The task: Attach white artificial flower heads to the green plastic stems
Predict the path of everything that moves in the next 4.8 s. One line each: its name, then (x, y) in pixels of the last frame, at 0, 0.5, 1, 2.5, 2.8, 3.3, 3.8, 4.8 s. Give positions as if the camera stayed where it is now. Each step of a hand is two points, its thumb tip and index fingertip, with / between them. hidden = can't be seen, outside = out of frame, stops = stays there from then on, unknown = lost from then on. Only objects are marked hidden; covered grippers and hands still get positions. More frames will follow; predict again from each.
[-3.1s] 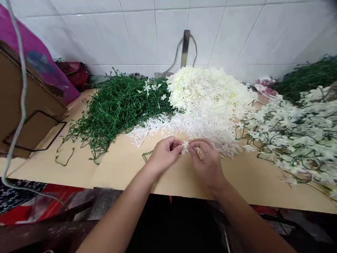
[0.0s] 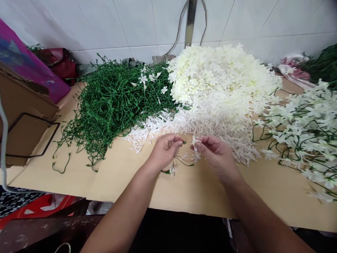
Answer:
white flower head: (194, 142) (190, 143) (188, 145) (189, 146) (190, 149) (188, 148) stops
green plastic stem with blossoms: (178, 159) (177, 162) (178, 164) stops
left hand: (181, 141)/(185, 142) (183, 143)/(186, 147) (183, 146)/(186, 149) (185, 144)/(184, 151) (185, 145)/(183, 152) (184, 145)/(184, 151) (185, 146)/(184, 154) (182, 149)/(181, 155)
right hand: (195, 143)/(195, 144) (189, 143)/(192, 146) (190, 148)/(189, 150) (188, 147)/(192, 147) (187, 150)/(190, 148) (186, 148)/(192, 148) (187, 148)/(193, 148) (184, 146)/(190, 147)

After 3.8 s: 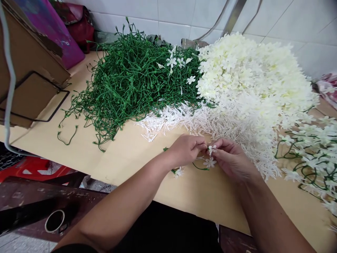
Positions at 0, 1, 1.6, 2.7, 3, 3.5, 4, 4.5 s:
green plastic stem with blossoms: (193, 164) (193, 165) (181, 147) (166, 141) (166, 141) (166, 141) (166, 141) (178, 144)
white flower head: hidden hidden hidden (214, 160) (217, 161) (218, 162) (220, 160) (223, 162)
left hand: (205, 147)/(202, 155) (200, 148)/(199, 155) (187, 130)/(188, 134) (211, 160)/(211, 163) (213, 162)/(212, 165) (216, 159)/(217, 160) (218, 155)/(215, 160) (188, 158)/(189, 157)
right hand: (212, 150)/(216, 151) (208, 147)/(212, 149) (210, 154)/(206, 156) (219, 164)/(219, 168) (219, 164)/(221, 170) (220, 164)/(219, 164) (223, 163)/(222, 159) (223, 161)/(224, 163)

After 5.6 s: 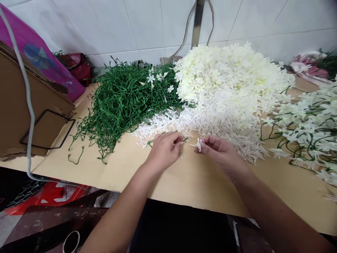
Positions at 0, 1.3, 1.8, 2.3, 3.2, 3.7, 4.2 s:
green plastic stem with blossoms: (168, 139) (182, 146) (181, 147) (180, 148) (178, 147) stops
white flower head: (199, 145) (193, 136) (191, 136) (189, 140) (192, 140) (191, 140) (190, 138)
left hand: (180, 143)/(182, 145) (191, 133)/(187, 136) (192, 135)/(187, 140) (191, 136)/(185, 143) (190, 137)/(187, 148) (190, 137)/(186, 149) (189, 136)/(186, 146)
right hand: (198, 144)/(200, 148) (193, 134)/(194, 138) (191, 136)/(193, 139) (189, 140)/(193, 142) (192, 140)/(196, 143) (190, 142)/(192, 143) (189, 139)/(195, 137)

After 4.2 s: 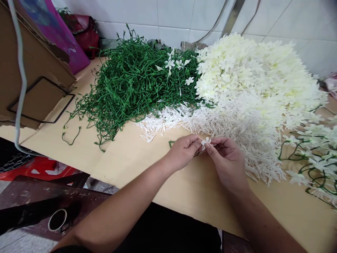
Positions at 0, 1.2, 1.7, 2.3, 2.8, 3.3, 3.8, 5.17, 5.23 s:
green plastic stem with blossoms: (185, 148) (184, 148) (184, 148) (184, 148) (184, 148) (182, 145) (182, 144) (173, 147) (173, 146)
white flower head: (206, 143) (205, 146) (204, 145) (206, 148) (205, 149) (206, 146) (205, 149) (234, 141) (243, 140)
green plastic stem with blossoms: hidden hidden hidden hidden hidden hidden hidden (216, 137) (228, 133)
left hand: (205, 141)/(198, 151) (204, 142)/(195, 153) (204, 142)/(197, 153) (205, 145)/(198, 157) (204, 147)/(198, 157) (203, 145)/(197, 155) (201, 151)/(197, 159) (168, 160)/(179, 155) (169, 160)/(178, 156)
right hand: (205, 145)/(211, 144) (205, 147)/(205, 150) (205, 146)/(205, 148) (206, 149)/(208, 152) (204, 149)/(207, 152) (207, 149)/(209, 150) (204, 151)/(209, 153) (231, 142)/(237, 144) (245, 142)/(251, 144)

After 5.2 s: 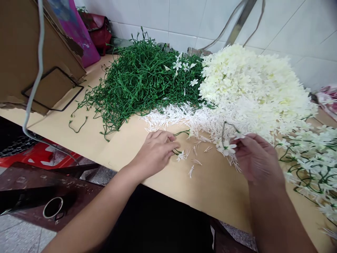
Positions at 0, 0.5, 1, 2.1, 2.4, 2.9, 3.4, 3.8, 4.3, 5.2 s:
green plastic stem with blossoms: (175, 139) (176, 138) (174, 140) (176, 136) (174, 136) (176, 136) (177, 140) (203, 146) hidden hidden
green plastic stem with blossoms: (226, 129) hidden hidden (213, 160) (212, 155) (215, 156) (217, 154) hidden hidden hidden
left hand: (170, 151)/(179, 149) (172, 145)/(178, 144) (176, 140)/(174, 136) (174, 133)/(169, 139) (174, 134)/(168, 141) (175, 135)/(172, 143) (176, 135)/(169, 144) (207, 143)/(203, 149) (191, 152)/(193, 152) (178, 118)/(179, 119)

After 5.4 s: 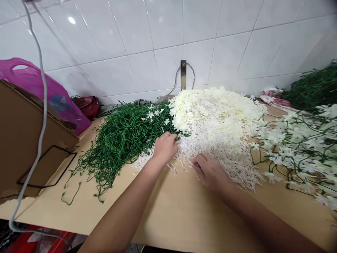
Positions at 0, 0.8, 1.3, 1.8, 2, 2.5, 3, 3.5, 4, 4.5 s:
white flower head: hidden hidden hidden (193, 144) (198, 153) (199, 158) (198, 158) hidden hidden hidden
thin white plastic stamen: hidden (210, 152) (207, 149) (207, 149) (200, 156) stops
left hand: (177, 142)/(177, 140) (174, 145)/(175, 145) (188, 137)/(189, 134) (193, 143)/(192, 143) (202, 154)/(197, 153) (203, 157)/(198, 156) (201, 154)/(195, 159) (182, 147)/(180, 149) (168, 129)/(171, 128) (166, 117)/(168, 118)
right hand: (196, 164)/(194, 168) (209, 153)/(210, 153) (209, 150)/(207, 149) (208, 152)/(207, 152) (203, 157)/(201, 157) (202, 159)/(200, 162) (199, 160)/(199, 158) (199, 160)/(201, 162) stops

